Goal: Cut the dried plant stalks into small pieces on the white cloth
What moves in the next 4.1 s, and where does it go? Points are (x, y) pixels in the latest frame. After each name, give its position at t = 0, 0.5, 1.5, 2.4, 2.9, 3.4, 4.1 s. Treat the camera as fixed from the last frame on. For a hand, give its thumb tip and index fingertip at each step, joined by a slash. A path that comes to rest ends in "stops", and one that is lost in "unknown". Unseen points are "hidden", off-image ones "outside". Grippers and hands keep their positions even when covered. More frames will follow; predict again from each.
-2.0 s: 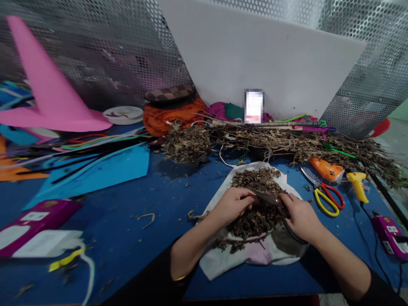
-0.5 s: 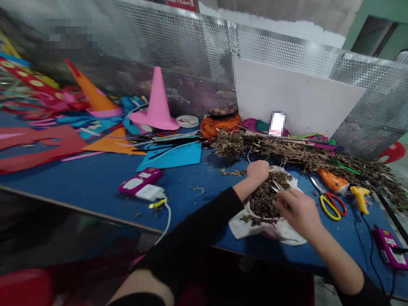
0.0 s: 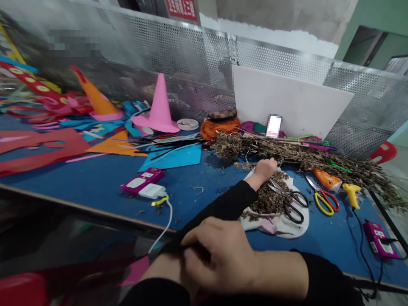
large black-handled scissors: (286, 198) (286, 198) (286, 198) (296, 201) (286, 195) (284, 195) (283, 200)
small bunch of dried plant stalks: (277, 162) (272, 151) (285, 164) (265, 184) (265, 184) (265, 183) (266, 188)
left hand: (273, 166)/(274, 167) (273, 151)/(273, 153) (282, 164)/(281, 166) (266, 182)/(263, 190) (265, 182)/(263, 190) (267, 181)/(265, 188) (267, 188)/(266, 194)
right hand: (178, 287)/(174, 276) outside/(198, 283) (236, 275)/(239, 263) (296, 207)/(292, 192) (285, 205)/(285, 188) (285, 205)/(285, 191) (288, 205)/(283, 195)

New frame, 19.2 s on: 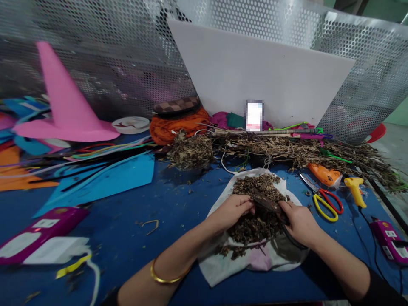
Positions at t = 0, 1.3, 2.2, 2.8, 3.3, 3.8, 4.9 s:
left hand: (255, 204)/(253, 214) (257, 204)/(254, 215) (257, 209)/(255, 216) (257, 210)/(255, 218) (256, 202)/(257, 206) (258, 206)/(257, 210) (259, 209)/(256, 216)

